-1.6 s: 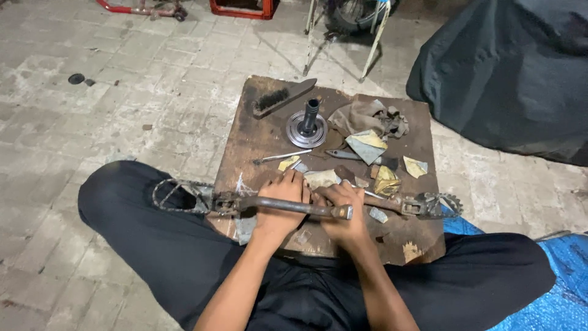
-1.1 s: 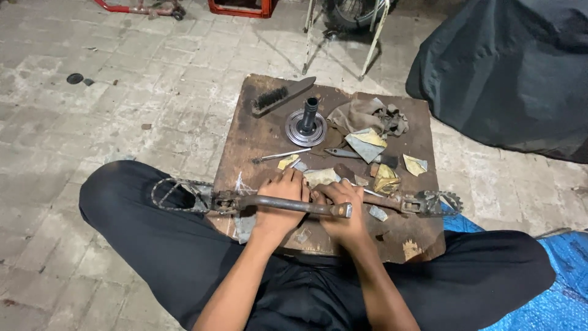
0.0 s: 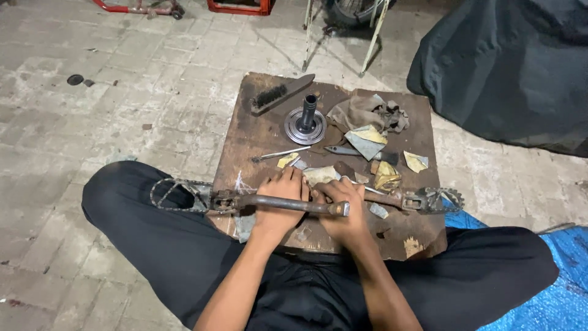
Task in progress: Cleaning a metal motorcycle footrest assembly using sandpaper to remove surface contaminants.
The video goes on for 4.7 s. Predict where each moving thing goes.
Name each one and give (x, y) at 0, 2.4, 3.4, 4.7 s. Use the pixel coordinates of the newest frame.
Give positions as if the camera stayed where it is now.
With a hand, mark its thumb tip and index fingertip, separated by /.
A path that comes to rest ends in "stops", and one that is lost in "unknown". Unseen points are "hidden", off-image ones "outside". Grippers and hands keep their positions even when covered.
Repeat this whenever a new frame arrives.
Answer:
left hand: (303, 179)/(298, 179) (317, 257)/(321, 249) (305, 195)/(301, 183) (302, 195)/(301, 185)
right hand: (314, 192)/(315, 193) (307, 218)/(307, 197) (314, 200)/(317, 202) (310, 197)/(310, 198)

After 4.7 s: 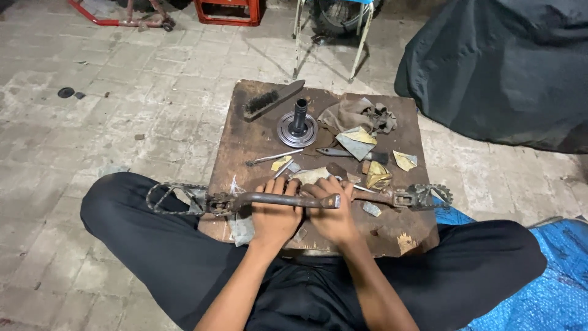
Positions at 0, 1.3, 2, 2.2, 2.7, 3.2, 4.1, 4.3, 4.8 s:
right hand: (305, 196)/(305, 198) (303, 187)/(304, 192) (305, 191)/(307, 195) (308, 188)/(307, 187) (305, 204)/(307, 199) (309, 204)/(307, 204) (314, 208)/(307, 204) (310, 213)/(310, 203) (308, 203)/(302, 194)

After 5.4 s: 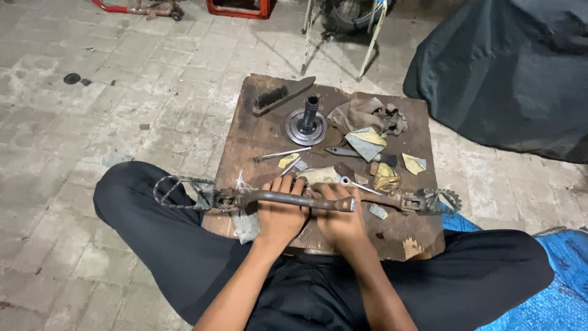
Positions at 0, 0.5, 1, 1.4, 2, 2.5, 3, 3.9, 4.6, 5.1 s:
right hand: (319, 209)/(315, 198) (316, 206)/(311, 194) (323, 197)/(317, 192) (315, 207)/(312, 193) (309, 205)/(311, 197) (312, 202)/(310, 192) (315, 206)/(310, 193) (315, 202)/(316, 197) (319, 210)/(317, 201) (316, 209)/(315, 202)

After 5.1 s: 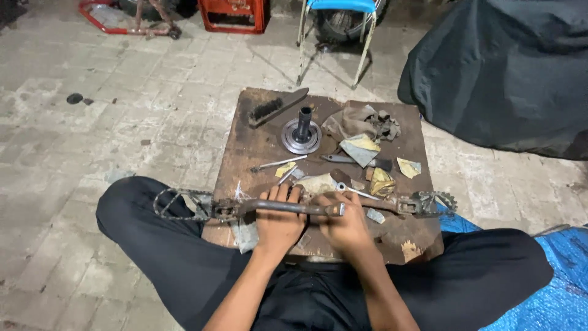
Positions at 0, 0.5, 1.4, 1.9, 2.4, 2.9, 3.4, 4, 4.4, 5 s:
right hand: (314, 215)/(312, 209) (314, 215)/(309, 206) (316, 212)/(316, 209) (314, 217)/(317, 206) (326, 219)/(330, 205) (318, 219)/(323, 211) (314, 218)/(319, 212) (316, 221)/(319, 212) (317, 221)/(319, 211) (309, 214)/(309, 205)

